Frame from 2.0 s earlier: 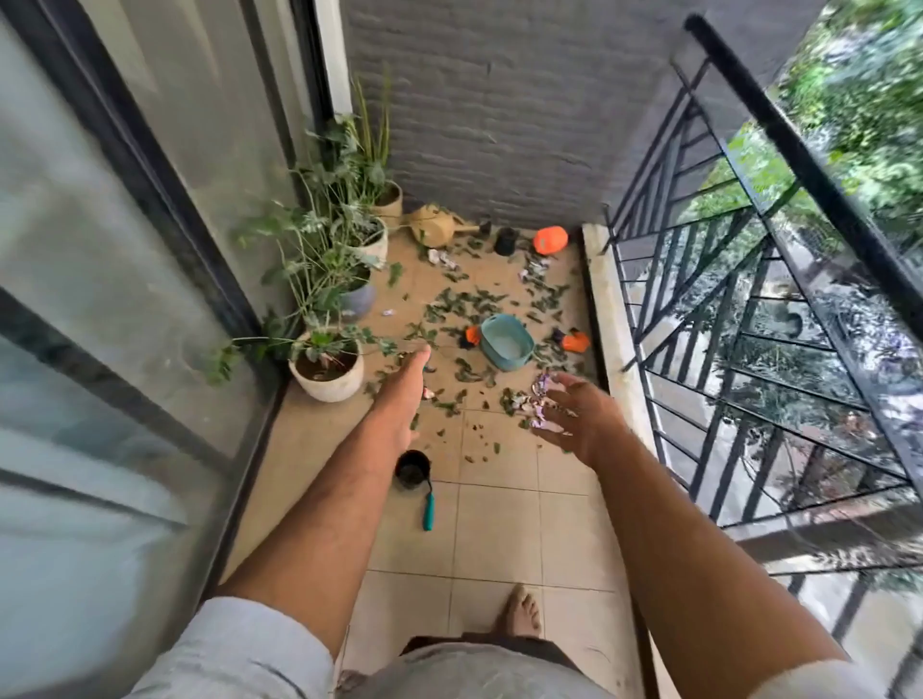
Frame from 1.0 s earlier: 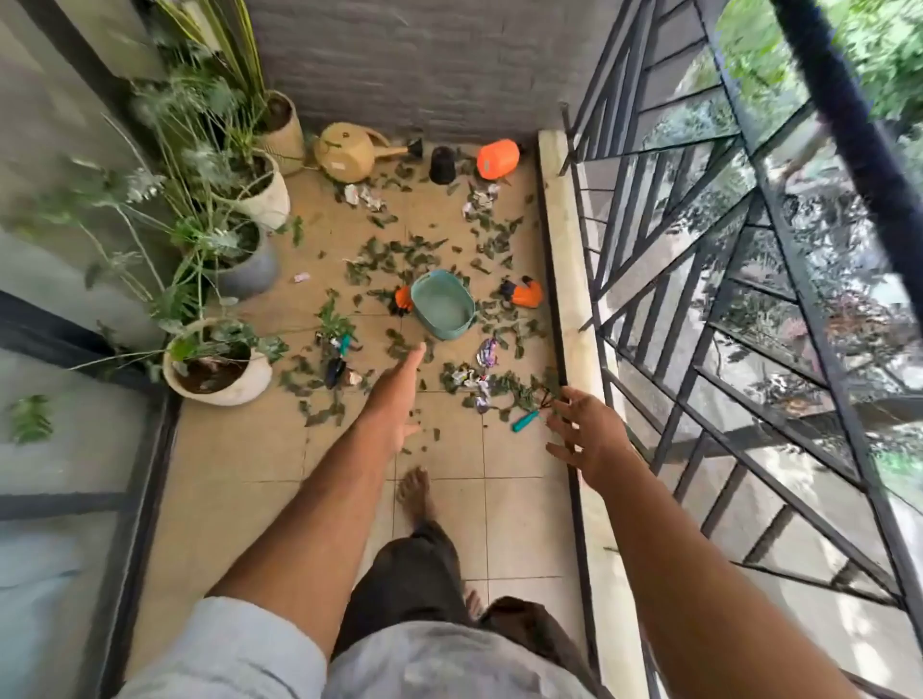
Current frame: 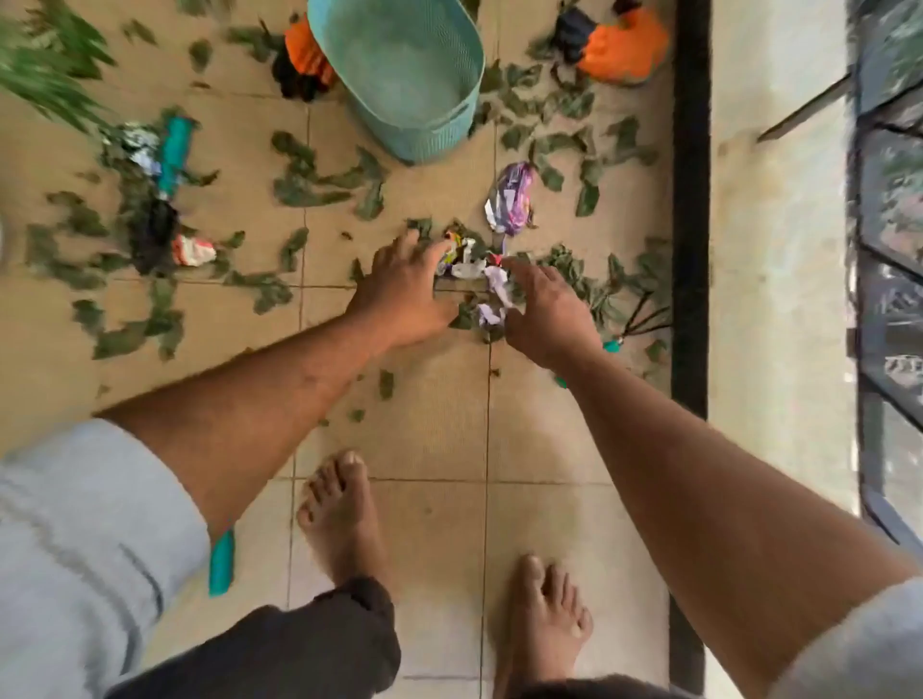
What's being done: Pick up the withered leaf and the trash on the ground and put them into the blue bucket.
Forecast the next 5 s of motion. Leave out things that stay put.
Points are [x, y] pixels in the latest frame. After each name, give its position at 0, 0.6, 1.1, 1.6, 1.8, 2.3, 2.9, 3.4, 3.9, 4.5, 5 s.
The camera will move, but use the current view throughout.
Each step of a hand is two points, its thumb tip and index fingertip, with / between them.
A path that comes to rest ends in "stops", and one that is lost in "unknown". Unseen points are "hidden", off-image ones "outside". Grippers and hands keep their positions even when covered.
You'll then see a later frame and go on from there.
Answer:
bunch of crumpled paper and leaves: [473, 268] [458, 259] [338, 237] [325, 244] [327, 239] [304, 239] [260, 327] [214, 419] [232, 398] [278, 326] [275, 281]
left hand: [458, 309]/[444, 239] [442, 271]/[447, 234] [313, 262]/[336, 242] [322, 190]/[337, 209] [329, 227]/[314, 214] [314, 229]/[352, 217] [383, 486]/[329, 443] [218, 388]/[212, 387] [249, 394]/[226, 377] [293, 326]/[284, 298] [306, 310]/[282, 268]
right hand: [507, 316]/[506, 262] [479, 261]/[451, 225] [447, 235]/[404, 218] [349, 216]/[313, 191] [361, 220]/[318, 171] [311, 174]/[298, 174] [351, 342]/[328, 338] [336, 359]/[311, 348] [318, 365]/[297, 357] [436, 277]/[444, 243] [450, 265]/[451, 238]

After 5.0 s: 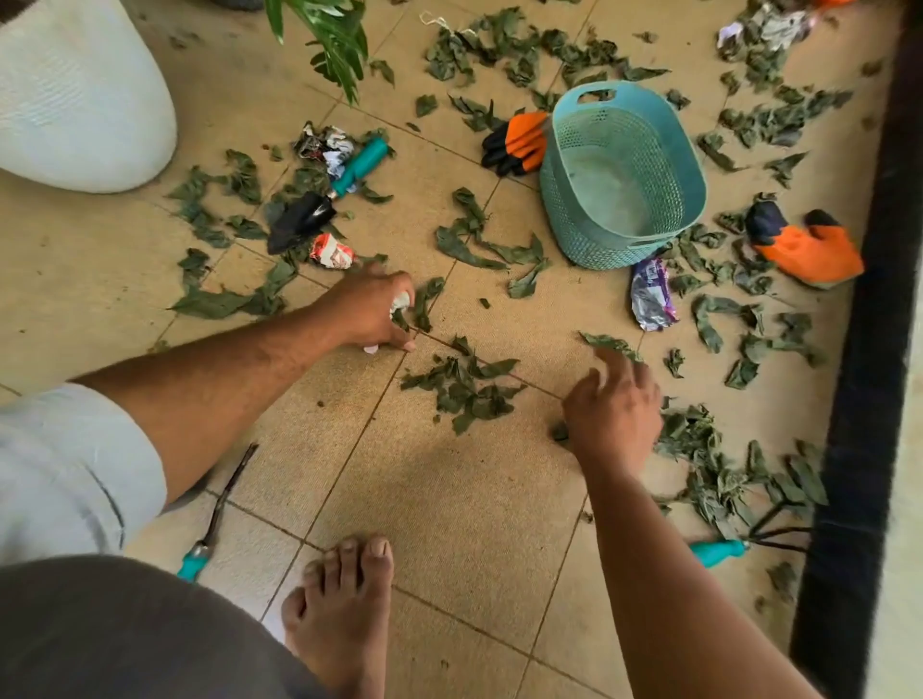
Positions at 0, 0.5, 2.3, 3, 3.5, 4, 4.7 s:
bunch of crumpled paper and leaves: [398, 311] [417, 371] [461, 419] [411, 417] [387, 423] [419, 413] [437, 402]
left hand: [414, 354]/[408, 303] [443, 352]/[447, 335] [455, 550]/[423, 471] [444, 412]/[420, 360] [423, 416]/[399, 365] [440, 547]/[397, 482] [444, 419]/[447, 396]
right hand: [595, 375]/[604, 348] [516, 363]/[544, 340] [475, 393]/[449, 400] [570, 401]/[611, 404] [506, 406]/[518, 395] [515, 343]/[490, 366] [549, 396]/[566, 379]

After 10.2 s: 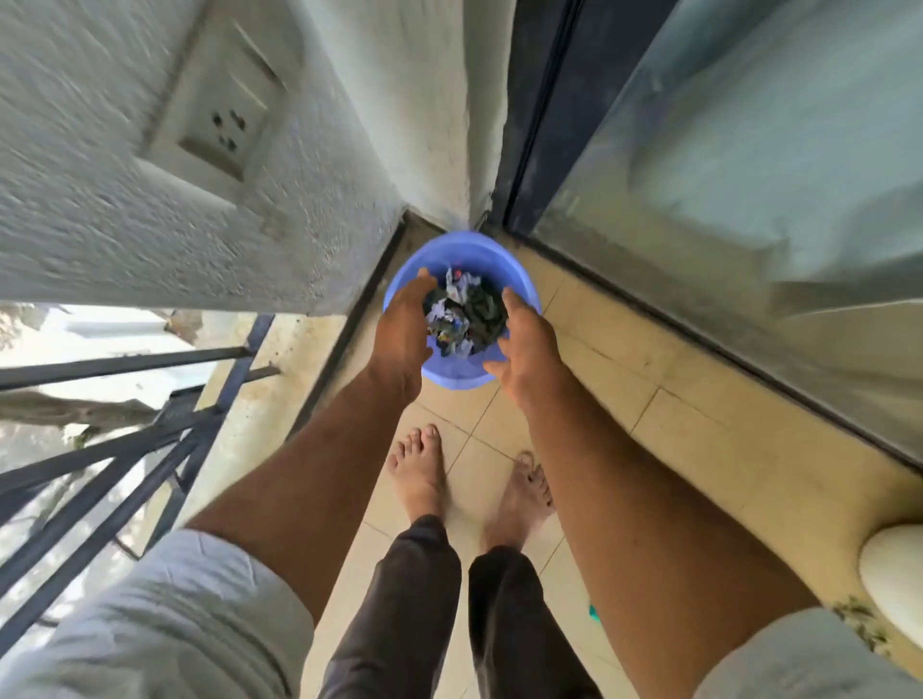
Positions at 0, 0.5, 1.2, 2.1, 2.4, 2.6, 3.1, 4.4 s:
right hand: [499, 294]/[495, 302] outside/[797, 299] unknown

